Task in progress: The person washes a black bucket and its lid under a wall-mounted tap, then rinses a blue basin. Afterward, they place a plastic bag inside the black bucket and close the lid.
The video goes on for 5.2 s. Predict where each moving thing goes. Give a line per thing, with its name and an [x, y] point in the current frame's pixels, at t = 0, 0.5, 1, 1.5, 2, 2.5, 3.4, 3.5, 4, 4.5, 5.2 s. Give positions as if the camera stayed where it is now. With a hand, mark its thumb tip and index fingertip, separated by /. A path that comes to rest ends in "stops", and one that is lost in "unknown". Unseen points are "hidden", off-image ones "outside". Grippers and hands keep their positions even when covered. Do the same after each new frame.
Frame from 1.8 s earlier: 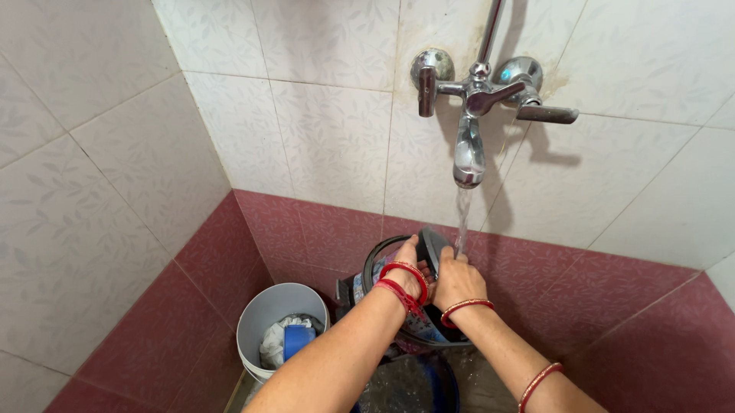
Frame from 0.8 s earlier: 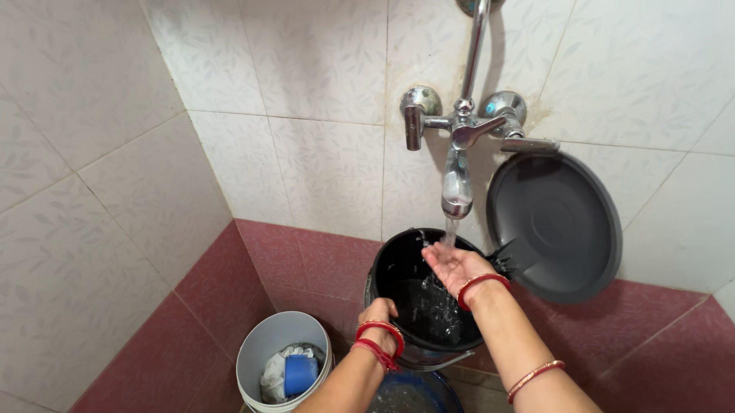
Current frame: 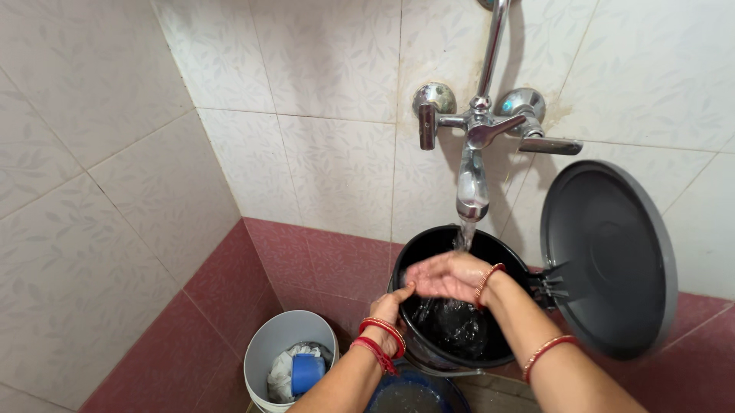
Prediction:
black pedal bucket with hinged grey lid: [459, 304] [428, 298] [422, 317] [422, 322] [406, 312] [378, 307] [399, 321] [413, 324] [435, 319] [432, 320] [432, 326]
left hand: [411, 282]/[408, 295] [408, 280]/[395, 288] [389, 277]/[381, 280] [412, 275]/[405, 278] [398, 264]/[393, 265] [370, 264]/[365, 266] [401, 275]/[396, 275] [412, 280]/[407, 279] [411, 287]/[399, 286] [402, 293]/[389, 293] [397, 301]/[386, 299]
right hand: [428, 267]/[414, 271] [448, 242]/[438, 245] [433, 366]/[441, 358] [452, 243]/[441, 250] [497, 304]/[493, 314] [458, 296]/[464, 307] [440, 215]/[427, 210] [475, 164]/[467, 147] [490, 136]/[551, 105] [552, 113]/[558, 142] [538, 164]/[540, 168]

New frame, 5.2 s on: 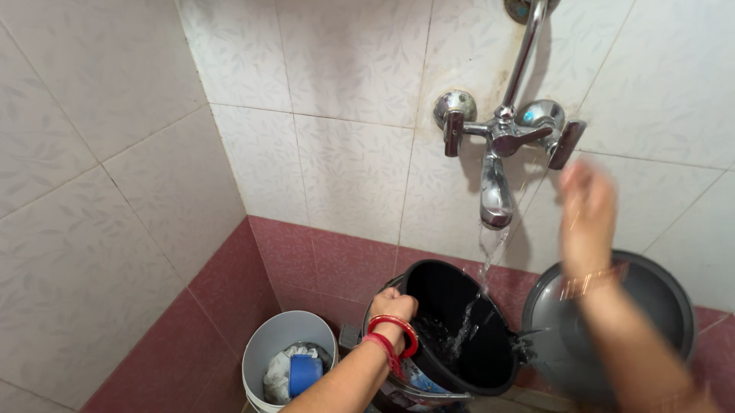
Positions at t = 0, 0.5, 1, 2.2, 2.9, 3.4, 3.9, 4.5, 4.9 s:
black pedal bucket with hinged grey lid: [446, 335] [471, 374] [467, 367] [458, 373] outside [401, 335] [461, 313] [475, 338] [475, 348]
left hand: [409, 308]/[399, 306] [416, 365]/[402, 358] [417, 362]/[410, 357] [422, 334]/[406, 339] [353, 334]/[321, 340] [338, 289]/[334, 297] [424, 316]/[406, 299] [433, 357]/[420, 325] [424, 356]/[412, 326]
right hand: [565, 174]/[564, 179] outside outside outside/[468, 408] [460, 385]/[455, 360] [472, 329]/[477, 324] [517, 343]/[502, 328] [533, 381]/[521, 363] [538, 390]/[524, 372]

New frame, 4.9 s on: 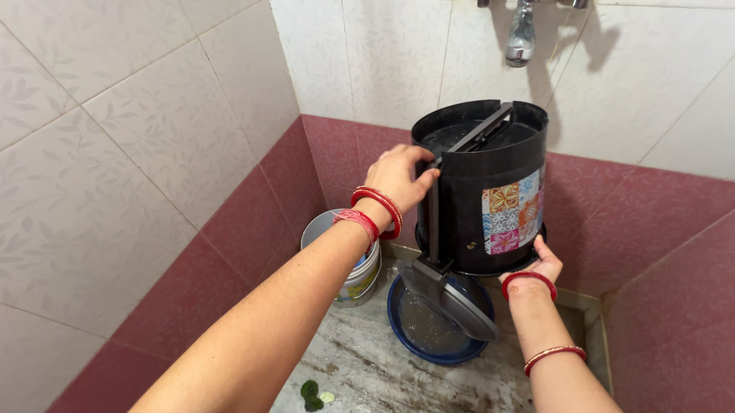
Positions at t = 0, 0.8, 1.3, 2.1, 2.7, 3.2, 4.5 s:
black pedal bucket with hinged grey lid: [482, 189] [461, 204] [390, 260] [289, 357] [290, 384] [287, 405] outside
left hand: [436, 171]/[429, 155] [424, 202]/[414, 186] [348, 258]/[334, 251] [251, 372]/[235, 352] outside/[252, 387] outside [357, 381]/[347, 353]
right hand: [537, 234]/[528, 227] [527, 223]/[515, 218] [443, 246]/[434, 247] [316, 344]/[317, 337] outside outside [345, 385]/[343, 382]

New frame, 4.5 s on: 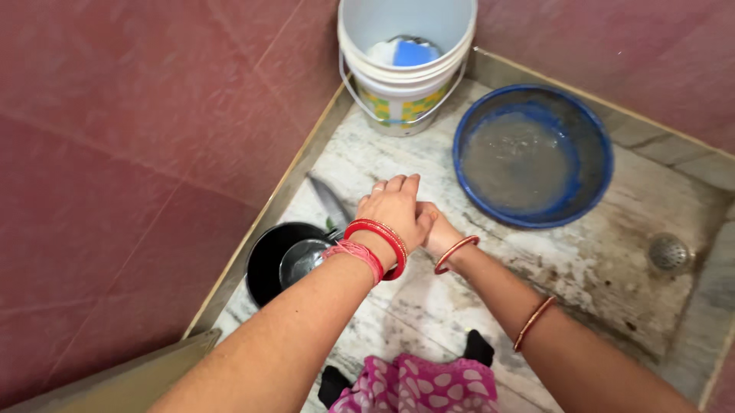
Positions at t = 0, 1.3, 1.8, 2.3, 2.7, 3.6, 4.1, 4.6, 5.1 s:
blue plastic basin: [532, 156] [527, 171] [522, 166] [522, 166] [529, 160] [536, 154] [537, 152] [538, 153] [519, 165]
left hand: [429, 217]/[414, 179] [440, 220]/[443, 200] [445, 221]/[446, 203] [438, 217]/[439, 201] [429, 217]/[430, 203] [415, 211]/[416, 199] [409, 209]/[411, 198] [404, 204]/[407, 194] [427, 176]/[443, 153]
right hand: [395, 225]/[390, 222] [478, 233]/[479, 225] [482, 222]/[480, 216] [493, 205]/[491, 204] [503, 201]/[499, 197] [517, 188]/[516, 177] [528, 172]/[520, 167] [533, 157]/[513, 143] [527, 156]/[510, 138]

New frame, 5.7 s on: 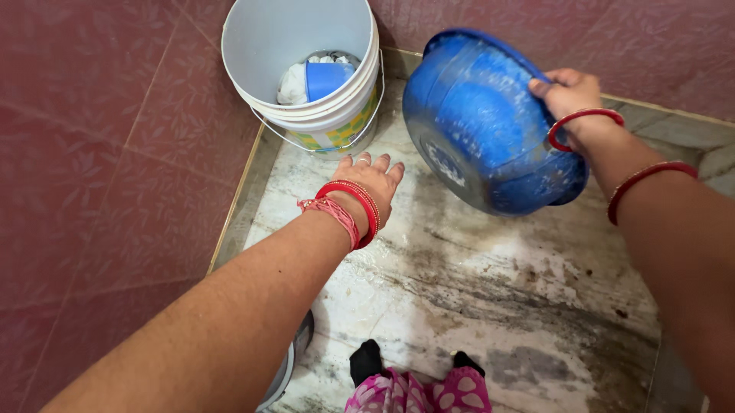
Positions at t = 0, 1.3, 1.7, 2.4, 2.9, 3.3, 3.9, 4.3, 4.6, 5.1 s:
blue plastic basin: [491, 124] outside outside outside hidden hidden hidden hidden hidden hidden
left hand: [377, 205]/[396, 165] outside unknown
right hand: [534, 83]/[536, 79] outside unknown

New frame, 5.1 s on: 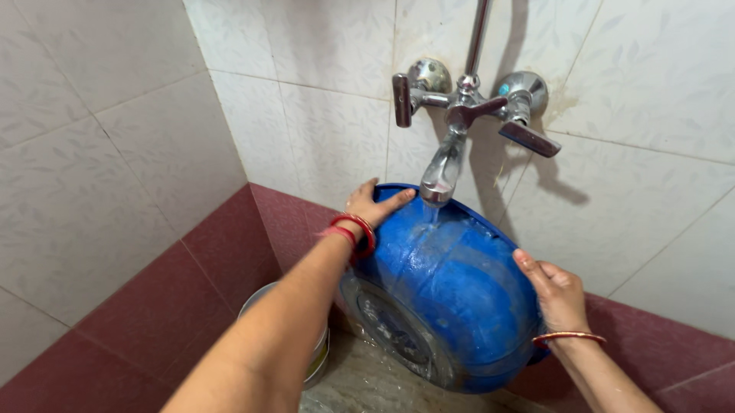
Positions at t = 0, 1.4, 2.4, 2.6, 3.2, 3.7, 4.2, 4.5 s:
blue plastic basin: [442, 287] [417, 344] [398, 299] [369, 310] [393, 328] [357, 346] [393, 343] [384, 326]
left hand: [412, 196]/[372, 183] [352, 225]/[341, 275] [320, 308]/[318, 307] [293, 321]/[287, 319] [304, 374]/[303, 342] [273, 371]/[274, 356] [304, 392]/[304, 365] [297, 357]/[287, 306]
right hand: [521, 254]/[511, 270] [415, 340]/[421, 337] outside/[434, 390] [445, 407]/[421, 387] outside outside outside outside

